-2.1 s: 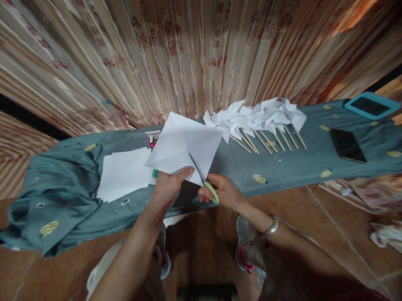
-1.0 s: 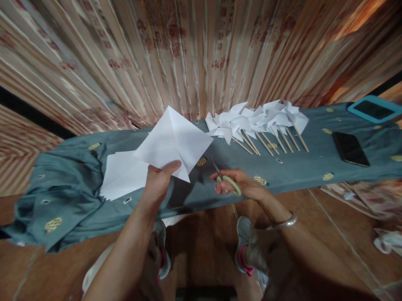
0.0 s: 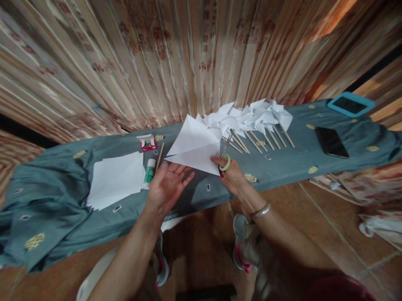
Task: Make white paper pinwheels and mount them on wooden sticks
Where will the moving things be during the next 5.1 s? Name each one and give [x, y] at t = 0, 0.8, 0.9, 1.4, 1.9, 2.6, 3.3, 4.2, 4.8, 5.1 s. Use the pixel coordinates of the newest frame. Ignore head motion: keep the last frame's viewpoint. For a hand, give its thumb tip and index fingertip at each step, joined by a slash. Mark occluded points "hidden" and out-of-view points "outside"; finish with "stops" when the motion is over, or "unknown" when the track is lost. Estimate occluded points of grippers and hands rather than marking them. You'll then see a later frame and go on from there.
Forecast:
creased white paper square: [196, 149] [170, 147] [163, 145] [165, 149] [168, 149] [168, 149] [167, 149] [167, 147] [168, 145] [168, 144]
scissors with pale green handles: [225, 155] [212, 168] [210, 172] [202, 188] [202, 189] [202, 189] [201, 189] [199, 188] [197, 185] [197, 185]
left hand: [168, 158]/[185, 160] [182, 163]/[170, 147] [176, 161]/[163, 145] [178, 165]/[168, 149] [181, 165]/[170, 150] [181, 165]/[170, 150] [179, 164]/[168, 147] stops
right hand: [209, 158]/[212, 158] [205, 169]/[200, 172] [206, 176]/[199, 178] [201, 201]/[192, 197] [197, 201]/[193, 197] [196, 203]/[192, 198] [195, 203]/[193, 197] [193, 206]/[190, 198] [189, 204]/[187, 194] [190, 204]/[188, 194]

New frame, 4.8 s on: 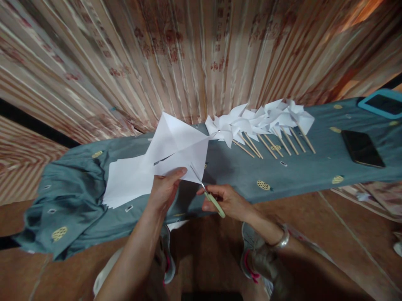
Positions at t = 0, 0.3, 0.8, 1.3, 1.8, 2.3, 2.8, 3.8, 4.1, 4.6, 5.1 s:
creased white paper square: [178, 150] [179, 149] [180, 150] [183, 151] [183, 151] [186, 153] [186, 153] [189, 156] [188, 157] [189, 157] [176, 157]
scissors with pale green handles: [207, 191] [207, 191] [207, 191] [207, 190] [206, 190] [207, 190] [207, 190] [208, 189] [208, 189] [209, 190] [231, 192]
left hand: [190, 168]/[181, 153] [189, 168]/[180, 154] [191, 169]/[182, 154] [193, 171]/[186, 161] [192, 170]/[185, 161] [195, 173]/[189, 171] [196, 174]/[190, 172] [198, 176]/[192, 166] [198, 176]/[192, 166] [197, 176]/[191, 166] [185, 173]/[178, 164]
right hand: [198, 211]/[196, 200] [199, 211]/[197, 199] [199, 209]/[198, 198] [198, 208]/[197, 197] [198, 204]/[196, 197] [198, 206]/[197, 198] [198, 205]/[198, 199] [198, 203]/[197, 194] [198, 201]/[198, 194] [198, 203]/[197, 195] [227, 206]/[222, 199]

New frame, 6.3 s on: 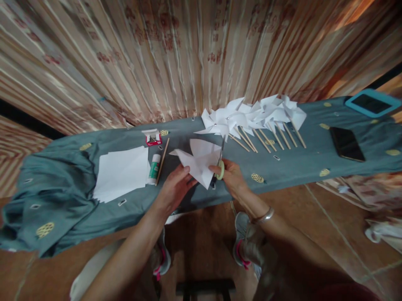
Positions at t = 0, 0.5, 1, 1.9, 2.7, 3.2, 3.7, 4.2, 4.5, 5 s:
creased white paper square: [198, 161] [175, 155] [166, 149] [173, 150] [172, 147] [172, 147] [175, 147] [180, 150] stops
scissors with pale green handles: [220, 161] [209, 174] [200, 190] [202, 189] stops
left hand: [190, 167]/[195, 162] [182, 166]/[173, 153] [178, 161]/[165, 144] [184, 165]/[170, 146] [183, 166]/[177, 162] [182, 165]/[175, 157] [183, 167]/[176, 166] [187, 170]/[181, 169] [187, 170]/[181, 171] [189, 173]/[184, 169]
right hand: [209, 167]/[212, 165] [201, 178]/[201, 180] [195, 200]/[193, 200] [195, 198]/[194, 200] [192, 204]/[194, 198] [191, 204]/[193, 197] [191, 205]/[193, 197] [192, 203]/[193, 195] stops

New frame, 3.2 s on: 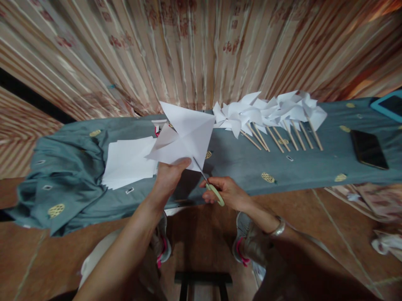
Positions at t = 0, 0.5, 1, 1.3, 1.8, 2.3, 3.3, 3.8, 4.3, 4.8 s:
creased white paper square: [183, 138] [186, 138] [191, 141] [189, 141] [192, 143] [192, 144] stops
left hand: [192, 158]/[185, 149] [193, 160]/[186, 157] [197, 163]/[190, 161] [197, 163]/[191, 163] [199, 166]/[193, 162] unknown
right hand: [199, 197]/[201, 191] [199, 198]/[201, 191] [201, 197]/[200, 189] [200, 195]/[200, 189] [200, 194]/[201, 188] [200, 193]/[202, 189] [202, 193]/[201, 185] [201, 193]/[200, 183] [202, 193]/[200, 182] [204, 191]/[203, 189]

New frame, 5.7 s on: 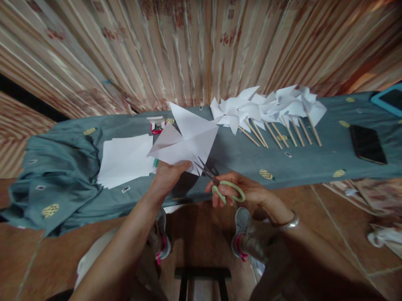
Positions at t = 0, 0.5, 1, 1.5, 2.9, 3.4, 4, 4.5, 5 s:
creased white paper square: [186, 140] [192, 143] [196, 146] [195, 145] [193, 144] [193, 145] [191, 143] [184, 141] [190, 148]
scissors with pale green handles: [216, 181] [217, 180] [211, 178] [210, 176] [209, 176] [209, 176] [209, 179] [236, 178] [239, 165]
left hand: [193, 160]/[185, 148] [198, 166]/[192, 160] [202, 168]/[196, 161] [201, 168]/[195, 161] [200, 166]/[196, 160] [201, 167]/[195, 159] [198, 165]/[192, 163] [185, 167]/[187, 158] unknown
right hand: [214, 189]/[209, 194] [214, 185]/[211, 194] [206, 184]/[206, 191] [204, 185]/[206, 190] [201, 190]/[204, 189] [201, 189]/[205, 189] [206, 185]/[205, 194] [244, 189]/[228, 191] [244, 169]/[228, 176]

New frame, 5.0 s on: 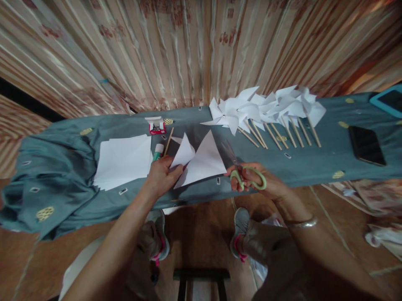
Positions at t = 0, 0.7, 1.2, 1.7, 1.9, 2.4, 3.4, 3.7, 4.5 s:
creased white paper square: [188, 149] [195, 158] [194, 149] [184, 135] [183, 135] [172, 143] [180, 147] [162, 139] [170, 140]
scissors with pale green handles: [239, 167] [219, 176] [205, 168] [212, 168] [207, 172] [198, 173] [207, 157] [203, 177] hidden
right hand: [243, 171]/[227, 178] [214, 180]/[214, 189] [197, 169]/[202, 182] [209, 171]/[202, 181] [203, 178]/[199, 186] [192, 179]/[189, 185] [198, 159]/[201, 173] [195, 184]/[195, 185] unknown

